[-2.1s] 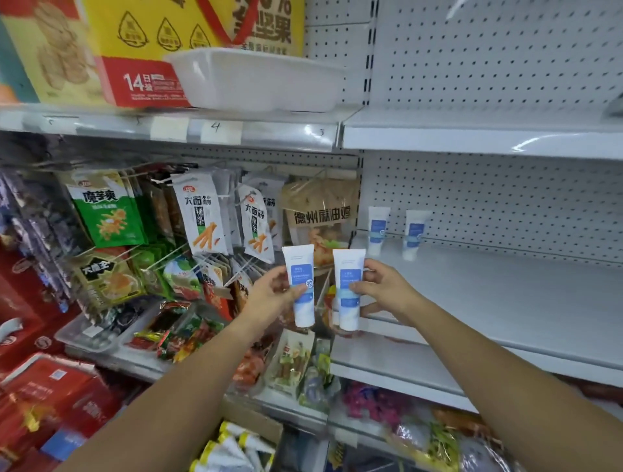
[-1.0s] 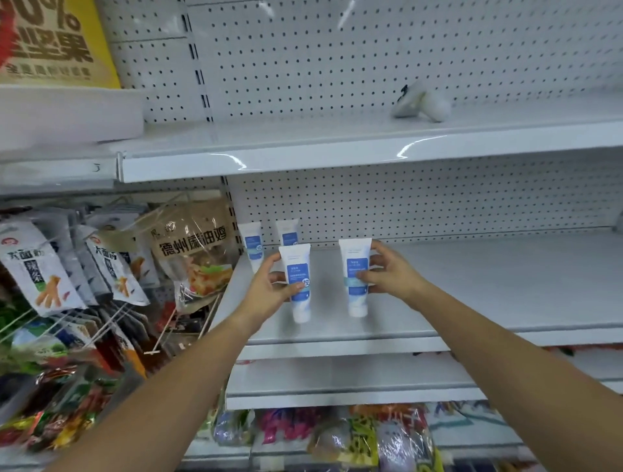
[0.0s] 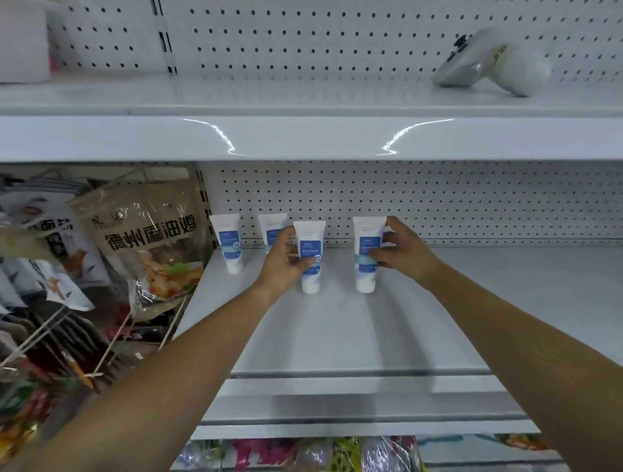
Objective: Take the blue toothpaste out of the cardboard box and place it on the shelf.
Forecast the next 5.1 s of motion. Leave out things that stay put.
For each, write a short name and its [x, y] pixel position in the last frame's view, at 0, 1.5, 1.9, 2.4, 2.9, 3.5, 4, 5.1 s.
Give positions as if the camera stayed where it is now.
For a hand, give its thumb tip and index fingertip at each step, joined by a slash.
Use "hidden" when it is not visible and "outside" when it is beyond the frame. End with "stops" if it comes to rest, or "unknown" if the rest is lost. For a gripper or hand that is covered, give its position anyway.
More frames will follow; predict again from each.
white and blue toothpaste tube: [311, 255] [322, 243] stops
white and blue toothpaste tube: [368, 253] [390, 232] [390, 230] [393, 227] [387, 233] [377, 239] [377, 239] [382, 242]
left hand: [316, 259]/[302, 233] [326, 248]/[312, 228] [328, 254]/[316, 236] [344, 268]/[333, 266] [387, 256]/[370, 237] [380, 258]/[366, 240] [376, 260]/[367, 242] [342, 284]/[321, 271]
right hand: [370, 256]/[370, 230] [390, 237]/[391, 213] [390, 236]/[391, 213] [393, 230]/[393, 206] [386, 236]/[386, 213] [376, 242]/[380, 223] [375, 243]/[379, 224] [397, 282]/[399, 270]

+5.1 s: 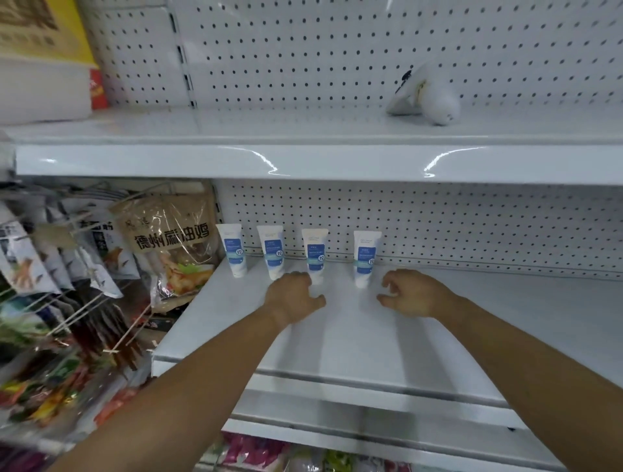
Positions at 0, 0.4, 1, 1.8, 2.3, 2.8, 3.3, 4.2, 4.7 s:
left hand: [324, 295]/[309, 281] [220, 331]/[206, 313] outside outside outside outside outside outside outside
right hand: [378, 297]/[384, 287] [280, 315]/[281, 297] [19, 426]/[35, 401] outside outside outside outside outside outside

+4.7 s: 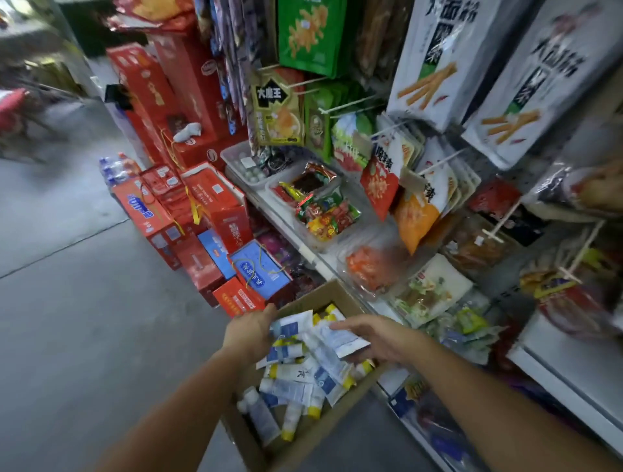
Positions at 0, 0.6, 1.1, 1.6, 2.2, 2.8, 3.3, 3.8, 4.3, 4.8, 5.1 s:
white and blue toothpaste tube: [289, 326] [428, 254] outside outside outside outside outside outside outside outside outside
white and blue toothpaste tube: [340, 338] [564, 289] outside hidden hidden outside outside outside outside outside outside
left hand: [273, 332]/[272, 316] [420, 281]/[406, 261] outside outside outside outside outside outside outside outside outside
right hand: [340, 327]/[334, 332] [509, 289]/[506, 280] outside outside outside outside outside outside outside outside outside

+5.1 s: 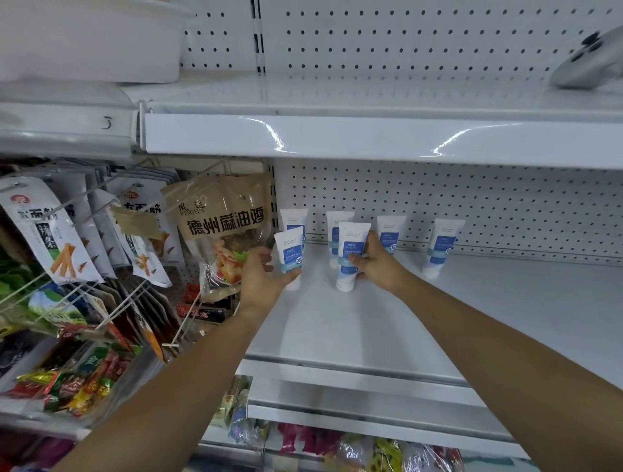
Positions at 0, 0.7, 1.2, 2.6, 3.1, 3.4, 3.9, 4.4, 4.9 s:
left hand: [301, 268]/[272, 253] [350, 281]/[329, 257] [352, 276]/[339, 257] [346, 283]/[334, 266] [344, 280]/[320, 267] [329, 301]/[307, 284] [228, 403]/[203, 404] outside outside
right hand: [347, 257]/[353, 237] [345, 248]/[352, 229] [347, 252]/[353, 234] [342, 259]/[349, 240] [363, 271]/[371, 267] [367, 298]/[370, 281] [271, 369]/[267, 335] outside/[130, 471] outside

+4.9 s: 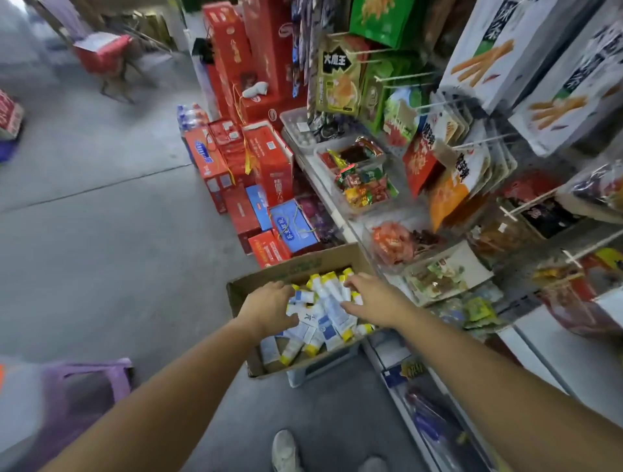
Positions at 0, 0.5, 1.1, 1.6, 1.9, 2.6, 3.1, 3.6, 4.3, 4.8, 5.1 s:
white and blue toothpaste tube: [270, 350] [270, 350] [270, 350] [265, 343] [262, 346] [265, 344] [277, 320] [318, 249] [453, 227] outside outside
white and blue toothpaste tube: [328, 329] [328, 329] [324, 328] [324, 329] [323, 331] [321, 315] [343, 290] [388, 247] [559, 254] outside outside
left hand: [300, 315]/[294, 293] [284, 336]/[280, 327] [276, 335]/[284, 322] [269, 335]/[278, 326] [272, 332]/[278, 327] [275, 331]/[276, 326] [288, 315]/[284, 303] [313, 258]/[310, 252] [461, 240]/[463, 219] outside outside
right hand: [340, 301]/[346, 285] [325, 323]/[324, 308] [326, 324]/[311, 314] [328, 325]/[325, 327] [331, 338]/[325, 335] [334, 317]/[330, 314] [352, 288]/[350, 277] [385, 259]/[393, 242] [559, 265]/[585, 237] outside outside

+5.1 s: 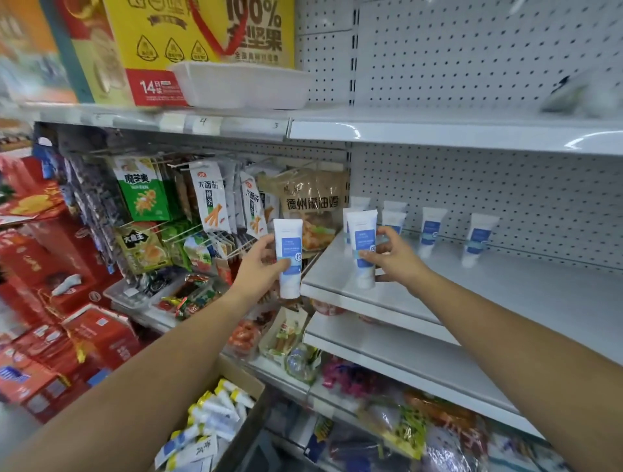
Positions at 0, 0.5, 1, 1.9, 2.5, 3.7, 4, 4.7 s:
white and blue toothpaste tube: [289, 257] [351, 250] [398, 244] [421, 236] [428, 244] [424, 242] [423, 242] [428, 238]
white and blue toothpaste tube: [364, 247] [444, 250] [493, 254] [491, 247] [495, 248] [495, 242] stops
left hand: [289, 261]/[286, 237] [350, 257]/[347, 226] [393, 252]/[389, 219] [418, 242]/[416, 212] [424, 251]/[422, 225] [419, 256]/[422, 239] [419, 255]/[420, 239] [419, 256]/[418, 251]
right hand: [362, 254]/[368, 236] [440, 256]/[450, 232] [488, 260]/[504, 234] [486, 250]/[503, 231] [491, 253]/[505, 233] [489, 246]/[503, 227] stops

